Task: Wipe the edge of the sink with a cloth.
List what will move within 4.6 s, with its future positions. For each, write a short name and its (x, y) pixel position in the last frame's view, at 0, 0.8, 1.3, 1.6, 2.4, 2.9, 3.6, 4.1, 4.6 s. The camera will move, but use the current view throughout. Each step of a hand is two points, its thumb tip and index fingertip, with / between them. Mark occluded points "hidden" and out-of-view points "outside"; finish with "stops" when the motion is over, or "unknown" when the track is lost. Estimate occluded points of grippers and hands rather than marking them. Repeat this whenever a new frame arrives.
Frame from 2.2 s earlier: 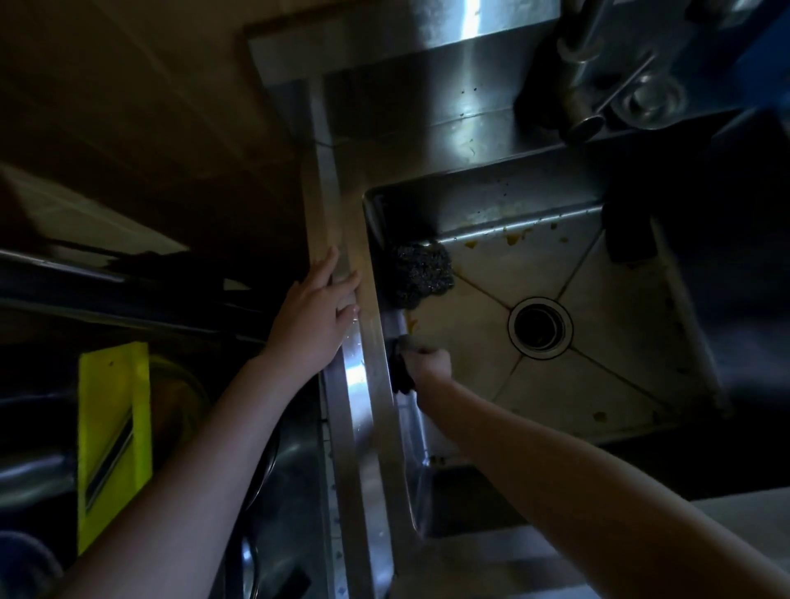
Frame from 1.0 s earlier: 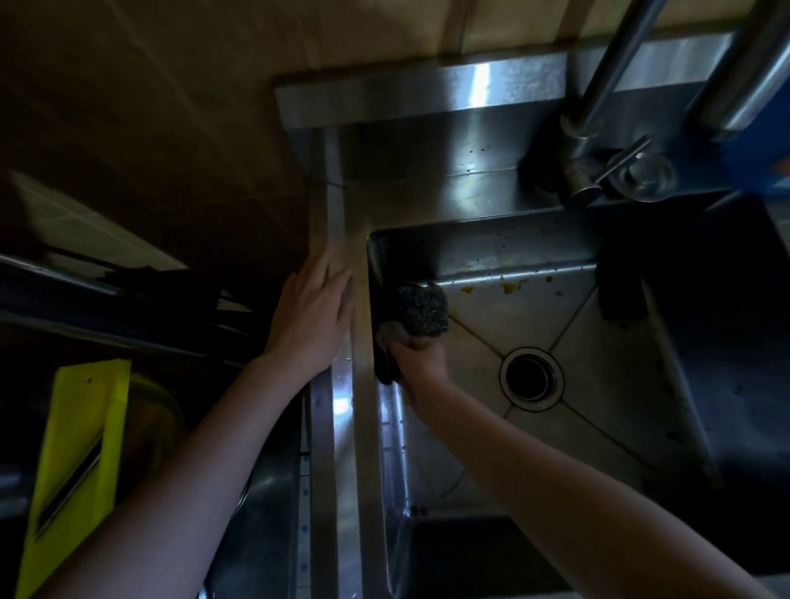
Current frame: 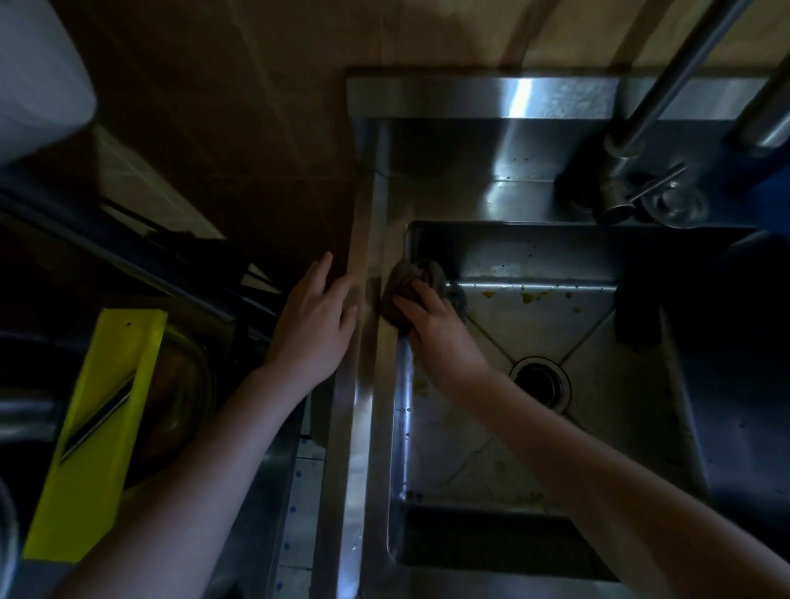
grey-brown cloth: (410, 290) (419, 251) (476, 256) (572, 263) (537, 258) (539, 258) (594, 272) (537, 253) (645, 260)
left hand: (357, 301)/(353, 268) (380, 294)/(380, 263) (418, 302)/(411, 269) (426, 312)/(419, 279) (477, 257)/(467, 214) (461, 256)/(467, 215) (464, 260)/(467, 215) (467, 261)/(468, 214) (472, 261)/(470, 214)
right hand: (413, 328)/(393, 290) (427, 275)/(411, 241) (506, 287)/(513, 284) (624, 295)/(617, 290) (576, 317)/(557, 302) (589, 315)/(572, 305) (630, 298)/(635, 294) (580, 300)/(561, 288) (687, 280)/(669, 273)

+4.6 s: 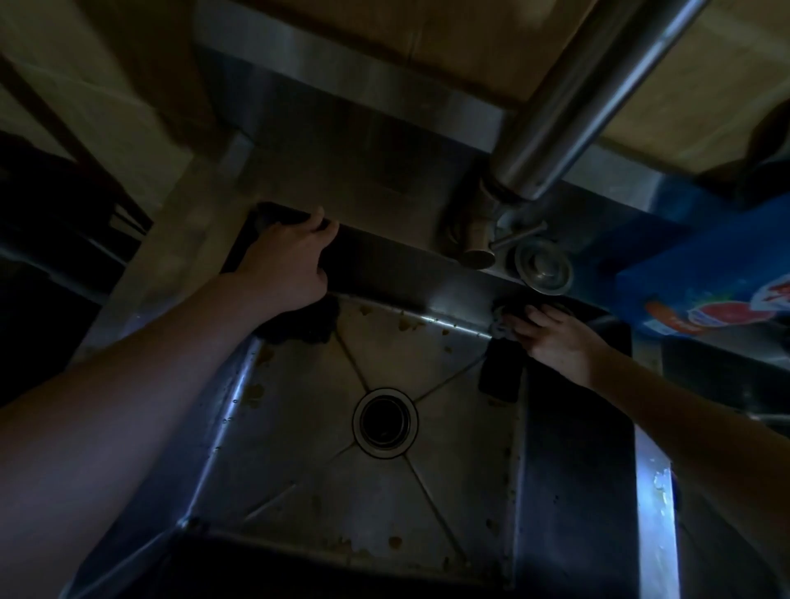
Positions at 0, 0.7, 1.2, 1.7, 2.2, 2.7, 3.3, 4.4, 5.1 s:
grey-brown cloth: (515, 316) (445, 287) (565, 332) (579, 345) (570, 472) (573, 360) (570, 583) (588, 572) (622, 362)
left hand: (321, 267)/(337, 214) (340, 284)/(351, 228) (442, 324)/(465, 278) (483, 324)/(510, 261) (482, 322)/(509, 263) (489, 326)/(508, 267) (513, 377)/(534, 322) (526, 432)/(551, 372) (554, 423)/(568, 366)
right hand: (545, 346)/(533, 335) (468, 338)/(467, 331) (577, 357)/(561, 340) (582, 377)/(565, 353) (577, 504)/(572, 497) (572, 383)/(558, 361) outside outside/(579, 584) (647, 410)/(635, 375)

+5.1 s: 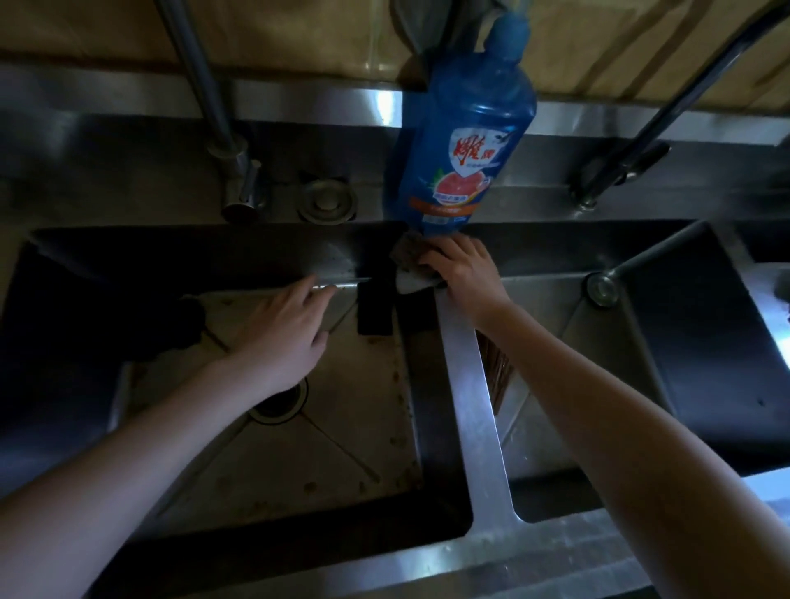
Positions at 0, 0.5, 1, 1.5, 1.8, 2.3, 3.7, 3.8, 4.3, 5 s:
grey-brown cloth: (416, 259) (431, 314) (434, 367) (414, 264) (418, 306) (442, 433) (297, 540) (282, 537) (200, 474) (144, 422)
left hand: (332, 324)/(335, 275) (338, 319)/(342, 274) (332, 325)/(336, 280) (326, 347)/(328, 302) (347, 403)/(353, 357) (363, 580)/(359, 510) (168, 562)/(172, 515) (136, 554)/(140, 507) (28, 526)/(32, 487) outside
right hand: (449, 290)/(429, 266) (460, 336)/(440, 324) (435, 396)/(427, 362) (420, 271)/(420, 242) (428, 317)/(425, 290) (455, 462)/(451, 429) (317, 555)/(299, 522) (302, 548)/(285, 517) (216, 475)/(204, 452) (152, 426)/(152, 404)

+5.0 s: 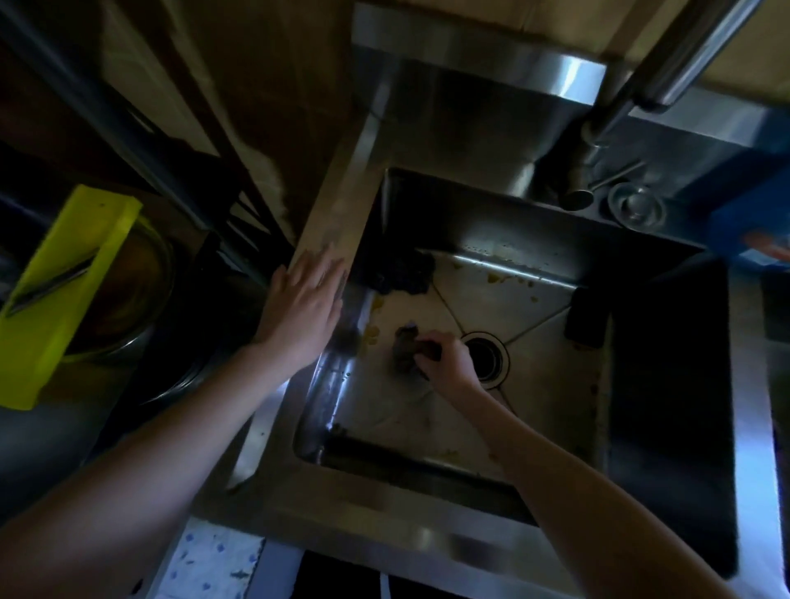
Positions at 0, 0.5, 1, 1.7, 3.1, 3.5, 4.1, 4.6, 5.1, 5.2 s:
grey-brown cloth: (411, 350) (382, 300) (367, 364) (380, 309) (347, 411) (406, 425) (376, 315) (358, 404) (368, 396) (370, 374)
steel wool scrubber: (405, 272) (405, 272) (405, 272) (405, 272) (405, 272) (405, 272) (405, 272) (377, 348) (380, 339) (385, 318)
left hand: (335, 303)/(338, 265) (341, 267)/(342, 249) (339, 268)/(343, 248) (341, 269)/(344, 246) (325, 322)/(330, 298) (326, 322)/(330, 299) (327, 318)/(333, 295) (330, 332)/(331, 293) (332, 345)/(330, 303) (333, 341)/(330, 302)
right hand: (419, 355)/(417, 337) (382, 308)/(382, 291) (366, 379)/(361, 366) (382, 317)/(378, 296) (344, 436)/(343, 427) (428, 463)/(417, 455) (383, 319)/(377, 304) (364, 410)/(364, 416) (379, 405)/(363, 382) (381, 379)/(365, 356)

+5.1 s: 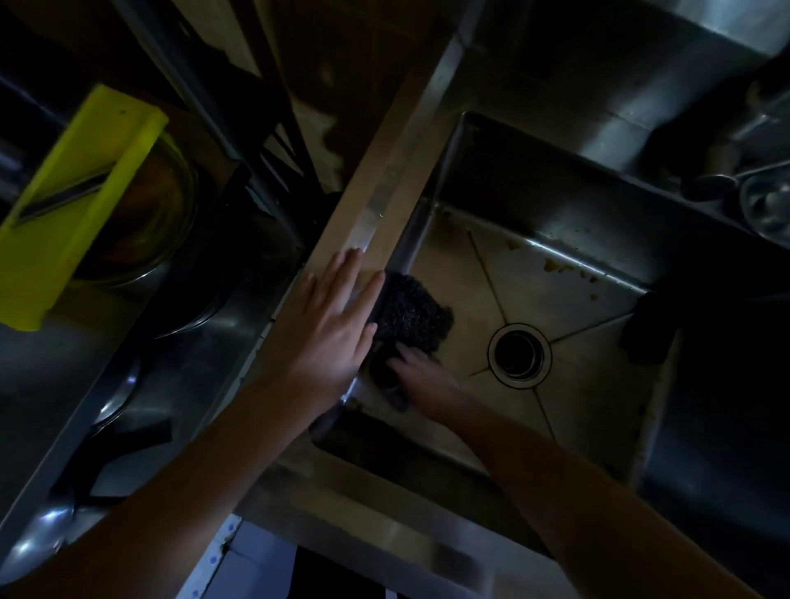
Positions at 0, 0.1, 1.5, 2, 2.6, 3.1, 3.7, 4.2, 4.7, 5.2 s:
grey-brown cloth: (390, 374) (396, 351) (426, 306) (429, 336) (434, 423) (520, 463) (471, 439) (534, 459) (600, 481) (626, 471)
steel wool scrubber: (412, 315) (422, 291) (457, 231) (455, 246) stops
left hand: (367, 321)/(372, 271) (370, 317)/(372, 270) (371, 324)/(372, 269) (372, 323)/(373, 268) (384, 372)/(384, 326) (418, 458)/(404, 410) (441, 503)/(417, 460) (494, 513)/(457, 471) (568, 519)/(519, 474) (592, 544)/(541, 494)
right hand: (402, 387)/(387, 358) (408, 358)/(393, 330) (434, 313)/(426, 293) (426, 362)/(411, 329) (433, 438)/(420, 426) (532, 485)/(512, 472) (463, 460)/(451, 453) (548, 506)/(522, 482) (615, 510)/(590, 492) (654, 496)/(620, 466)

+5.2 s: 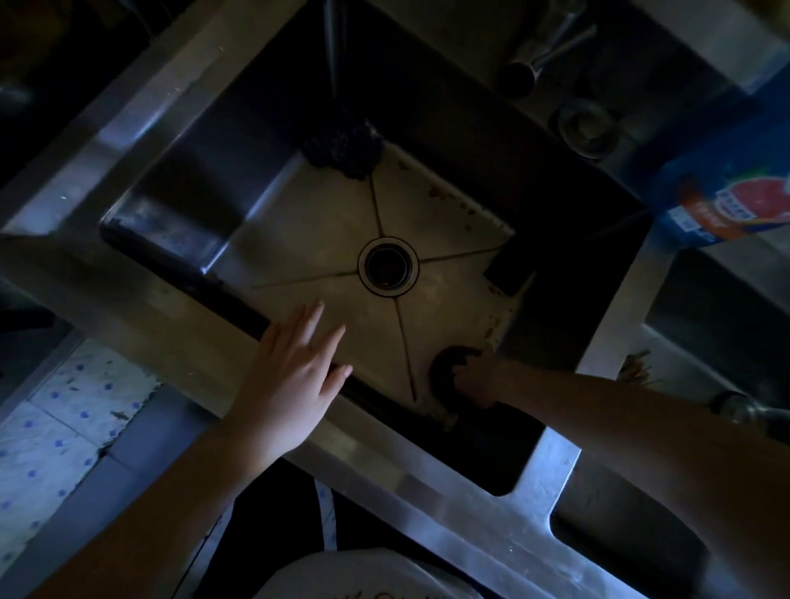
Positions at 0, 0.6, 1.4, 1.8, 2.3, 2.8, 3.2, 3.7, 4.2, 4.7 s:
grey-brown cloth: (456, 375) (486, 333) (466, 366) (479, 312) (480, 316) (472, 300) (462, 309) (480, 290) (494, 301) (436, 284)
left hand: (348, 366)/(334, 341) (382, 409)/(369, 367) (300, 378)/(325, 347) (338, 278)/(357, 266) (438, 111)/(474, 78) (438, 112)/(469, 89) (440, 108)/(466, 88) stops
right hand: (469, 395)/(454, 374) (471, 361)/(477, 342) (426, 357)/(466, 359) (442, 319)/(474, 313) (438, 312)/(474, 313) (437, 317)/(463, 308) (422, 310)/(448, 305) (449, 290)/(473, 287) (461, 294)/(494, 302) (403, 289)/(429, 279)

